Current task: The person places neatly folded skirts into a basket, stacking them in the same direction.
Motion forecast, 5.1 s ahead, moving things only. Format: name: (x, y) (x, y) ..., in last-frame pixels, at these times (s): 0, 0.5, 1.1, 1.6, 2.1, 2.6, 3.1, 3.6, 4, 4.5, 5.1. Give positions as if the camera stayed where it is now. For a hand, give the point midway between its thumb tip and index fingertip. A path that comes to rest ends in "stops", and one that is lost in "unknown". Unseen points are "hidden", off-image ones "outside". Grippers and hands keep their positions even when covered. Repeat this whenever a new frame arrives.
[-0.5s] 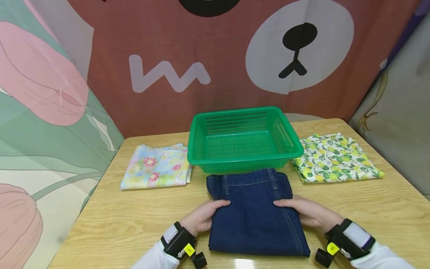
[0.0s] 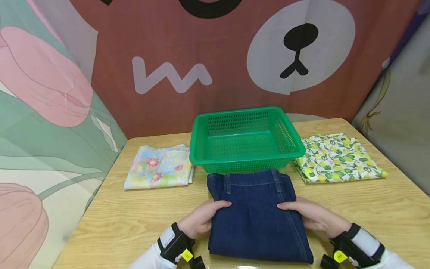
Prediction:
folded dark blue denim skirt: (256, 215) (254, 204) (247, 161) (246, 129) (247, 122) (242, 129) (239, 132) (239, 133) (237, 133) (237, 134) (236, 136)
left hand: (237, 203) (229, 192) (216, 151) (209, 127) (213, 118) (215, 127) (215, 130) (217, 131) (214, 131) (213, 133) (215, 135)

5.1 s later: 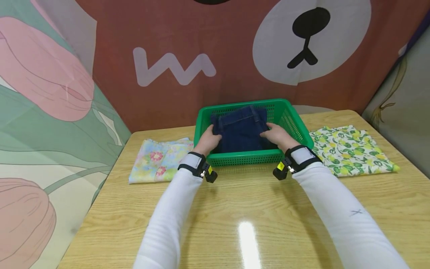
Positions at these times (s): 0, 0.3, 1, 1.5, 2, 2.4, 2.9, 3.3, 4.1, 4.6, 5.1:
left hand: (219, 129) (222, 132) (227, 134) (226, 139) (225, 127) (212, 139) (213, 152) (213, 161) (218, 179) (222, 204) (223, 204)
right hand: (267, 128) (267, 129) (261, 138) (263, 133) (261, 126) (266, 133) (272, 145) (278, 155) (290, 175) (300, 191) (300, 200)

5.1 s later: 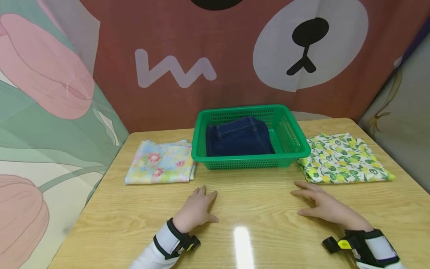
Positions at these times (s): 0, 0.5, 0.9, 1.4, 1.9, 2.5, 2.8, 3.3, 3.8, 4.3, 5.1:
folded pastel floral skirt: (161, 161) (161, 161) (161, 161) (161, 161) (162, 161) (159, 172) (158, 183) (164, 203) (191, 209) (210, 210) (240, 212)
left hand: (219, 207) (219, 197) (192, 170) (168, 165) (168, 166) (162, 178) (160, 189) (164, 208) (189, 215) (212, 220) (247, 220)

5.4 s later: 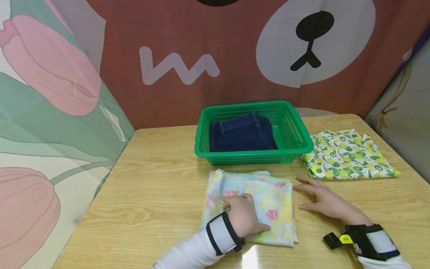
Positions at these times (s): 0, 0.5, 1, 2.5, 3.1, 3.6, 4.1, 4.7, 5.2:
folded pastel floral skirt: (250, 207) (252, 206) (252, 206) (259, 205) (260, 204) (260, 202) (257, 190) (252, 131) (249, 123)
left hand: (259, 215) (252, 198) (222, 187) (231, 186) (233, 186) (231, 183) (225, 168) (211, 127) (212, 122)

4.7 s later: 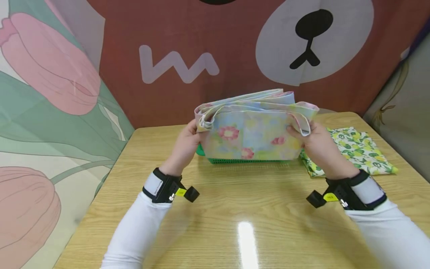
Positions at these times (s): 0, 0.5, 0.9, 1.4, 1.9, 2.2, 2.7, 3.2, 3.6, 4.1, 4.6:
left hand: (212, 126) (213, 121) (218, 123) (217, 126) (217, 124) (223, 132) (225, 138) (225, 141) (225, 134) (225, 137) (226, 133)
right hand: (285, 121) (279, 111) (278, 120) (277, 119) (272, 124) (267, 129) (270, 127) (277, 124) (271, 124) (266, 133) (267, 130)

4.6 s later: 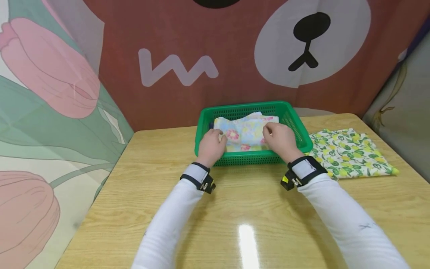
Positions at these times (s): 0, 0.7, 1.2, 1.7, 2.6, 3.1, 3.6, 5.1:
left hand: (226, 135) (221, 145) (221, 158) (212, 165) (207, 184) (208, 200) stops
right hand: (267, 132) (271, 141) (273, 156) (292, 165) (298, 182) (296, 199) (297, 200) (326, 159)

